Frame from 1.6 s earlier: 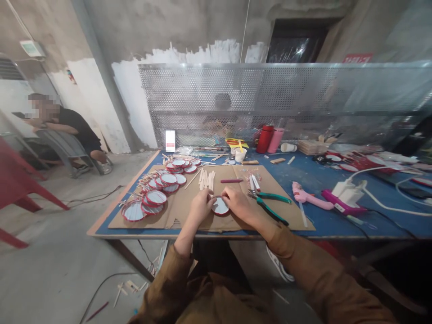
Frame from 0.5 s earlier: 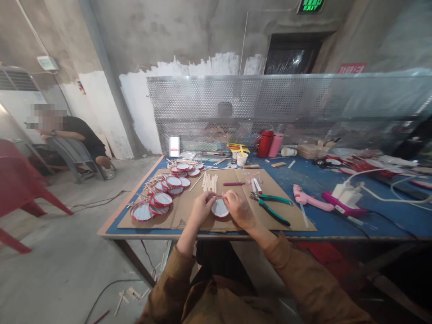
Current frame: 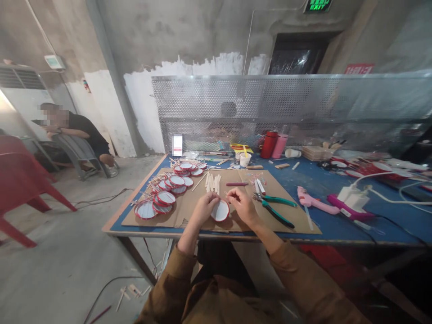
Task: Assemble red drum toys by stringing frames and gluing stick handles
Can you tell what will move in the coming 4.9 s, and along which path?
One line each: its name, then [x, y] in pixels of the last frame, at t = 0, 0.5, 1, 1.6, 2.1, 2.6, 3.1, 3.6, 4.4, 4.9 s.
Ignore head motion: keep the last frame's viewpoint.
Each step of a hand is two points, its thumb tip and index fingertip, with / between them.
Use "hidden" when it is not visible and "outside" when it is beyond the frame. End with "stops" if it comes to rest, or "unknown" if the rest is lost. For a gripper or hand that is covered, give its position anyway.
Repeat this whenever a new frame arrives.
red-rimmed white drum frame: [220, 211] [221, 212] [221, 214] [220, 211] [221, 213] [220, 211] [218, 210] [218, 208] [214, 214] [213, 217]
left hand: [218, 199]/[220, 200] [220, 201]/[224, 200] [222, 203]/[224, 203] [219, 201]/[221, 202] [216, 202]/[220, 201] [214, 200]/[218, 200] [213, 199]/[215, 200] [212, 198]/[215, 199] [209, 198]/[208, 204] [209, 200]/[208, 205]
right hand: [228, 196]/[228, 199] [225, 200]/[226, 203] [226, 200]/[227, 203] [235, 189]/[239, 192] [225, 225]/[223, 227] [226, 223]/[223, 224] [226, 219]/[226, 224] [232, 208]/[232, 210] [212, 207]/[215, 203] [211, 211]/[218, 206]

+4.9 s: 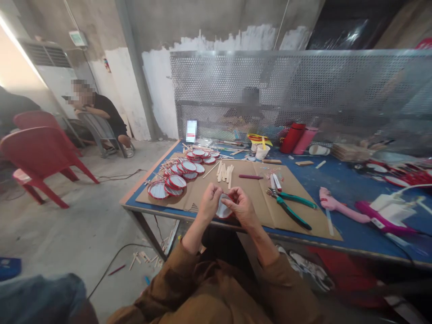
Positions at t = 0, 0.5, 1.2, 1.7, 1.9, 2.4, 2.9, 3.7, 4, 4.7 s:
red-rimmed white drum frame: [223, 206] [225, 205] [220, 204] [224, 206] [223, 205] [224, 206] [223, 205] [224, 203] [222, 196] [223, 196]
right hand: [221, 200]/[229, 196] [229, 197]/[229, 200] [224, 194]/[222, 196] [225, 213]/[226, 195] [224, 216]/[225, 195] [221, 216]/[224, 194] [219, 216]/[223, 194] [290, 183]/[286, 186] [281, 173]/[276, 175] [273, 170]/[270, 170]

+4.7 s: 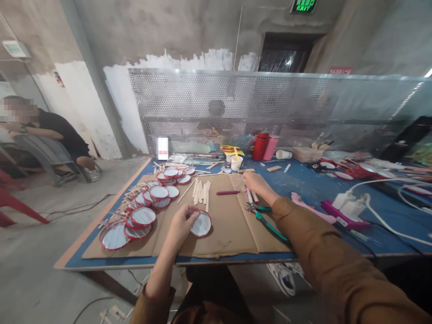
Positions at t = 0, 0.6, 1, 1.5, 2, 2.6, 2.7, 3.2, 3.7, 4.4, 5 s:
flat orange-tan stick: hidden hidden hidden hidden hidden [245, 172] [245, 172] [245, 172] [245, 172] [253, 168] [243, 171]
left hand: [199, 212]/[198, 211] [201, 212]/[201, 211] [202, 214]/[204, 213] [200, 211]/[202, 211] [190, 204]/[193, 209] [188, 202]/[191, 211] [188, 202]/[191, 211] [190, 201]/[191, 214] [191, 203]/[195, 216] [194, 208]/[196, 219] [197, 210]/[198, 218]
right hand: [248, 181]/[246, 181] [241, 186]/[242, 187] [246, 182]/[244, 184] [241, 179]/[238, 179] [243, 176]/[240, 177] [257, 166]/[254, 167] [259, 163]/[256, 164] [250, 163]/[246, 163] unknown

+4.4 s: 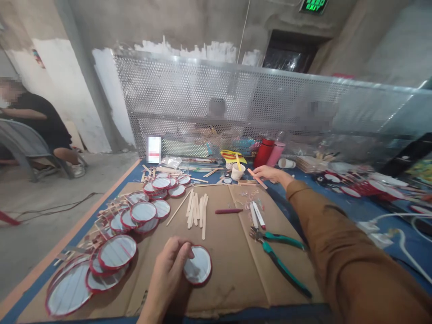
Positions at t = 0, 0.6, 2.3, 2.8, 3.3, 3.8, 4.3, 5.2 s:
red-rimmed white drum frame: [196, 265] [196, 265] [196, 265] [196, 265] [196, 265] [198, 267] [198, 267] [199, 289]
flat orange-tan stick: [257, 179] [245, 182] [234, 157] [239, 159] [236, 164] stops
left hand: [188, 242]/[190, 255] [192, 244]/[193, 254] [191, 241]/[192, 244] [191, 241]/[192, 243] [177, 238]/[179, 239] [187, 244]/[190, 243] [192, 249]/[193, 245] [197, 262]/[195, 263]
right hand: [254, 177]/[252, 178] [247, 185]/[250, 186] [230, 157]/[232, 159] [235, 157]/[238, 158] unknown

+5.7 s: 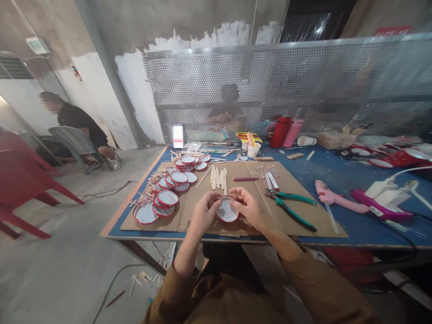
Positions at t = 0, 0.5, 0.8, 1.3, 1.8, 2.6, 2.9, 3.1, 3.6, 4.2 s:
right hand: [229, 201]/[229, 193] [230, 199]/[230, 194] [231, 197]/[230, 194] [229, 201]/[227, 202] [259, 200]/[257, 205] [273, 182]/[276, 184] [280, 178]/[278, 181] [278, 177]/[276, 178] [272, 176]/[270, 178] [272, 170]/[273, 176]

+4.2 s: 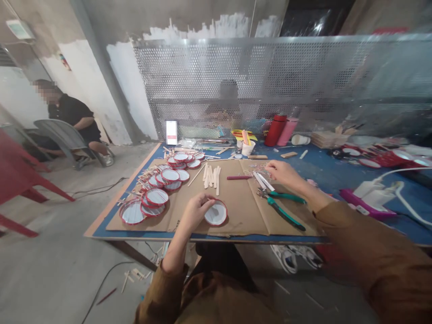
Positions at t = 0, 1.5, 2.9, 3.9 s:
right hand: [265, 168]/[266, 175] [274, 168]/[271, 168] [234, 175]/[236, 176] [223, 197]/[221, 197]

